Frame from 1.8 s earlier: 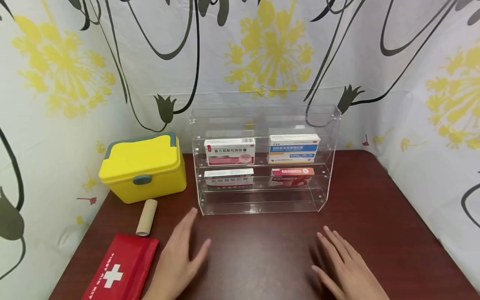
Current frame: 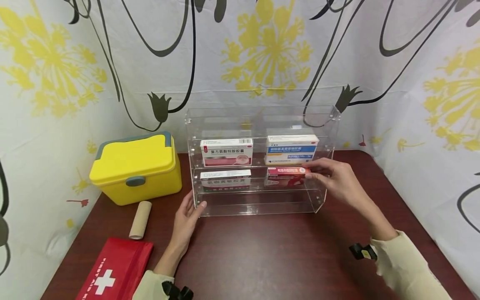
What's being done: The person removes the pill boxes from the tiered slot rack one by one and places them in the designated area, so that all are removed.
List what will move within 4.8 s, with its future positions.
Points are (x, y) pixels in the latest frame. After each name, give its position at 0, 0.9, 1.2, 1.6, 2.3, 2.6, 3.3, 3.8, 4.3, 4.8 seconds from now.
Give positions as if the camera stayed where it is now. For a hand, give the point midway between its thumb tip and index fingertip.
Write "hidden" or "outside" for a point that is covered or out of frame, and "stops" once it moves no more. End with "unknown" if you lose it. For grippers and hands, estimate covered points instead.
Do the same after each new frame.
red pill box: (288, 176) (297, 175) (294, 211) (292, 229) (294, 238) stops
right hand: (310, 171) (326, 169) (322, 199) (316, 217) (314, 225) (313, 224) (310, 222) stops

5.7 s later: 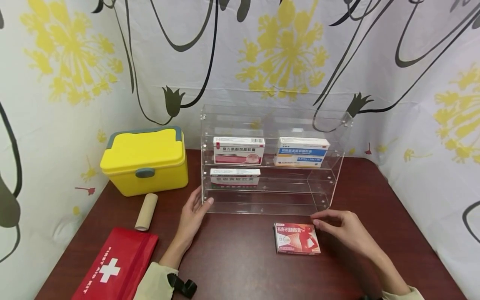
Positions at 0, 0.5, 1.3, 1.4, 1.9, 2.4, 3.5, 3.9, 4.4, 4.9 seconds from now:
white, green and pink pill box: (235, 178) (235, 178) (235, 178) (235, 178) (235, 178) (233, 178) (234, 176) (235, 176) (235, 170) (238, 164)
right hand: (317, 220) (300, 201) (269, 176) (267, 174) (262, 173) (260, 174) (260, 174) (261, 171) (263, 166) (266, 158)

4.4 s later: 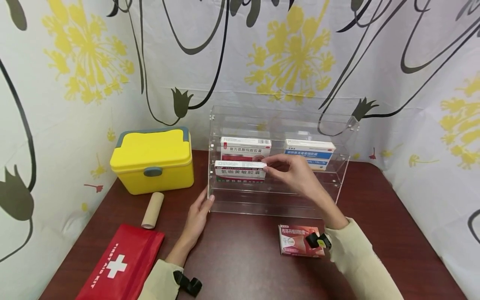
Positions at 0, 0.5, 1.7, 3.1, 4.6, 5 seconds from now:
white, green and pink pill box: (241, 171) (244, 164) (245, 195) (246, 229) (243, 235) (243, 236)
right hand: (268, 167) (272, 159) (275, 184) (273, 216) (268, 223) (276, 216)

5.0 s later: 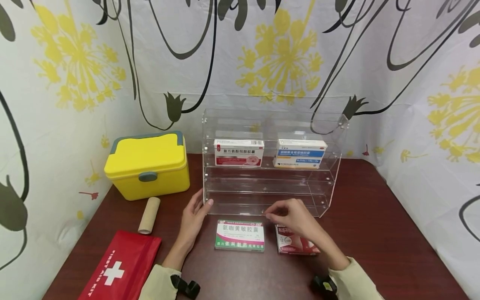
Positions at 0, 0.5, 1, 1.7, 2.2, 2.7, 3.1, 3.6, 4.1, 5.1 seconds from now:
white and blue pill box: (301, 154) (301, 154) (301, 154) (300, 154) (299, 155) (299, 155) (299, 154) (298, 154) (300, 150) (309, 137)
right hand: (272, 215) (306, 185) (329, 148) (330, 144) (326, 147) (325, 148) (325, 146) (325, 145) (328, 142) (340, 128)

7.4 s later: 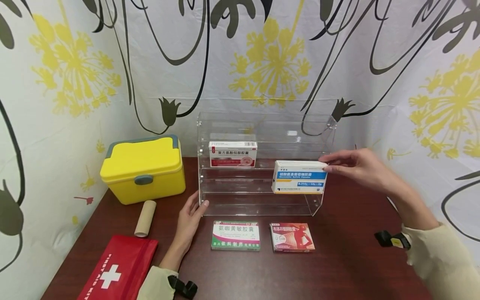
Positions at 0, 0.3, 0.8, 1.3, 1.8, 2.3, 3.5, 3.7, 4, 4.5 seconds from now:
white and blue pill box: (300, 178) (298, 190) (297, 207) (298, 223) (300, 242) (301, 261) (302, 270) stops
right hand: (328, 166) (324, 178) (324, 194) (324, 210) (324, 227) (323, 243) (322, 253) (321, 254) (322, 253) (323, 244)

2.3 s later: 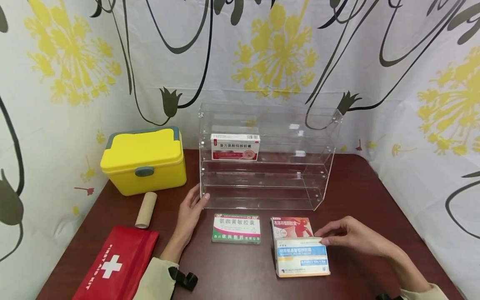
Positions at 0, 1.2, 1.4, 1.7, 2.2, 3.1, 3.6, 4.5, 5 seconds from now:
right hand: (325, 239) (323, 249) (322, 250) (323, 249) (325, 240) (283, 173) (270, 148) (262, 138) (260, 140)

